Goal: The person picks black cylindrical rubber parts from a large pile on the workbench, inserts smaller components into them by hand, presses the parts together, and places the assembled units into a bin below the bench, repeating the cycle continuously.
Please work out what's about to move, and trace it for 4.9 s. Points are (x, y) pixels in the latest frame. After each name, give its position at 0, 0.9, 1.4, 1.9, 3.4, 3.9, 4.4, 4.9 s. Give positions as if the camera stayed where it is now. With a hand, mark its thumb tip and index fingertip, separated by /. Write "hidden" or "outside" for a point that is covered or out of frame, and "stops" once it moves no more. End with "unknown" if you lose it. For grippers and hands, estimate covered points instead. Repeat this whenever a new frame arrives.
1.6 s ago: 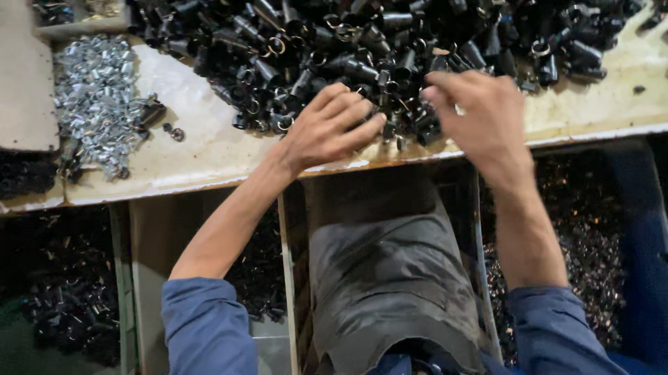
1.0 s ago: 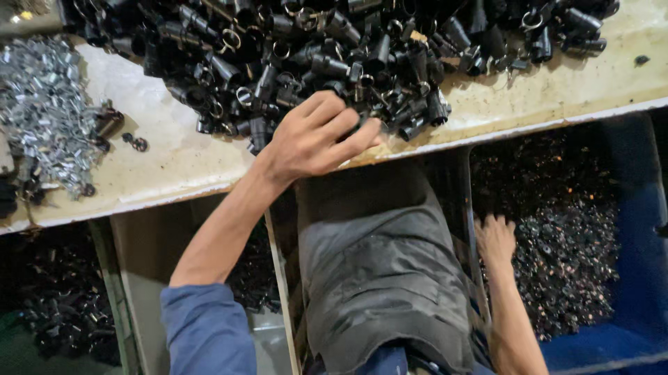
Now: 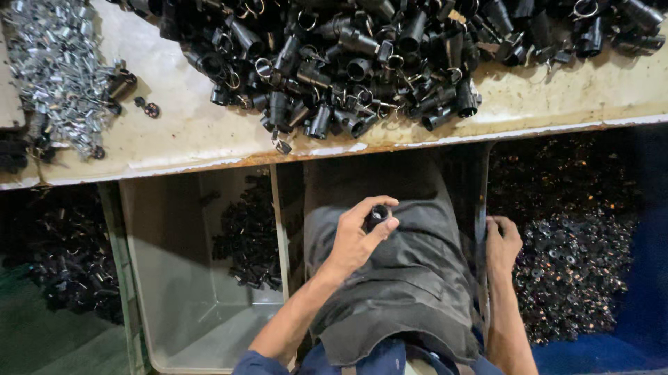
black cylindrical housing: (377, 217) (385, 210) (363, 215) (365, 224) (358, 214) (354, 224) hidden hidden
handful of small black and copper inserts: hidden (452, 215) (415, 232) (402, 225) (410, 235) (393, 227) (393, 238) (415, 231)
left hand: (395, 218)/(392, 204) (400, 214)/(393, 196) (378, 222)/(372, 201) (379, 232)/(374, 193) (371, 224)/(368, 195) (355, 229)/(351, 209) (345, 145)/(345, 128) (372, 211)/(371, 191)
right hand: (489, 200)/(490, 198) (467, 182)/(451, 171) (409, 214)/(403, 202) (378, 219)/(380, 214) (395, 219)/(395, 209) (376, 210)/(372, 206) (393, 201)/(380, 205) (413, 203)/(400, 190)

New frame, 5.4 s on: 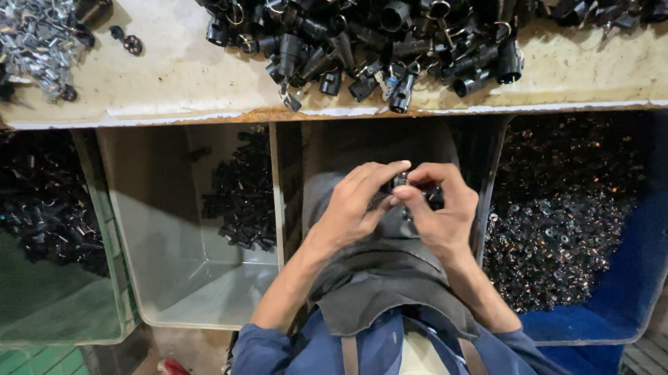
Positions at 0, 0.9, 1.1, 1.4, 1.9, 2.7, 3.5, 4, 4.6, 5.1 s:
handful of small black and copper inserts: (433, 196) (417, 195) (418, 203) (434, 200) (413, 200) (421, 206) (416, 202) (416, 205) (440, 205) (406, 207)
black cylindrical housing: hidden hidden hidden hidden hidden hidden hidden hidden (383, 187) (367, 189)
left hand: (397, 196)/(400, 159) (326, 155)/(333, 134) (389, 83)/(396, 76) (371, 90)/(366, 79) (180, 35)/(141, 7) (300, 146)/(305, 111) (318, 183)/(324, 186) (325, 70)/(309, 39) (393, 198)/(394, 166) (358, 195)/(360, 178)
right hand: (403, 186)/(414, 173) (404, 173)/(401, 166) (407, 179)/(403, 174) (434, 168)/(427, 164) (416, 174)/(396, 174) (439, 182)/(420, 172) (404, 182)/(395, 166) (420, 181)/(404, 168) (410, 193)/(419, 181) (403, 177)/(394, 171)

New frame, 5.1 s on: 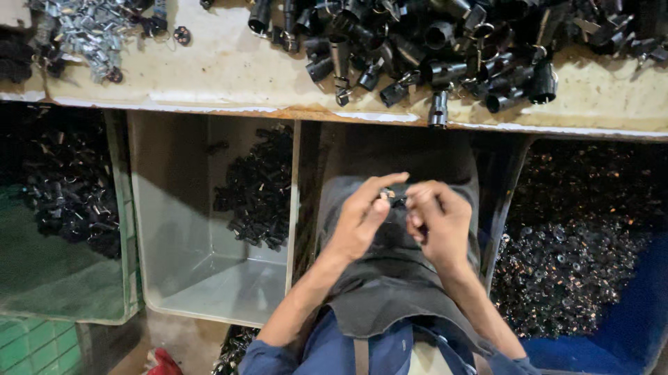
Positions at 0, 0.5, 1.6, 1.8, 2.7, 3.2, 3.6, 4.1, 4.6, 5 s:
handful of small black and copper inserts: (426, 217) (418, 206) (440, 217) (428, 198) (454, 213) (440, 222) (436, 183) (443, 219) (444, 224) (432, 216)
black cylindrical housing with key: (340, 57) (340, 57) (405, 200) hidden hidden hidden hidden hidden hidden hidden
black cylindrical housing: hidden hidden (323, 46) (323, 46) (391, 177) (402, 199) hidden hidden hidden hidden
black cylindrical housing with key: (320, 70) (320, 70) (320, 70) (320, 70) (320, 70) (320, 70) (320, 70) (321, 98) (405, 204) (400, 205)
left hand: (379, 201)/(383, 185) (341, 80)/(313, 57) (404, 211)/(410, 177) (333, 177)/(337, 177) (398, 191)/(398, 163) (403, 209)/(414, 175) (303, 162)/(303, 157) (342, 114)/(324, 87) (408, 214)/(420, 174) (406, 213)/(406, 179)
right hand: (426, 187)/(417, 181) (422, 187)/(412, 176) (416, 198)/(413, 192) (432, 189)/(424, 170) (431, 199)/(436, 181) (415, 198)/(420, 191) (438, 185)/(430, 168) (430, 203)/(436, 187) (417, 201)/(424, 193) (409, 199)/(408, 198)

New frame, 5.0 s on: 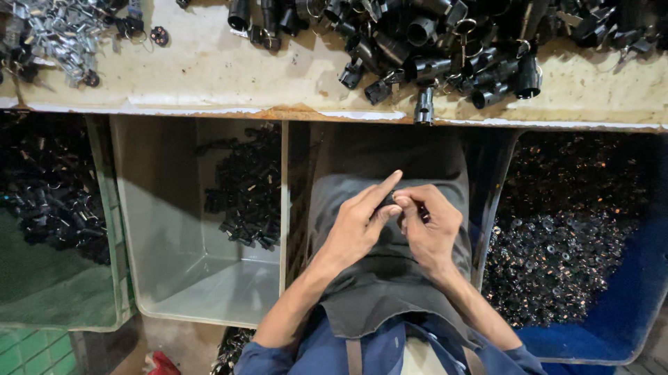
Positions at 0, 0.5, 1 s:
handful of small black and copper inserts: (423, 213) (410, 189) (431, 188)
left hand: (396, 211)/(395, 176) (335, 149)/(325, 132) (394, 189)/(377, 155)
right hand: (399, 196)/(398, 195) (419, 181)/(407, 169) (426, 196)/(441, 179)

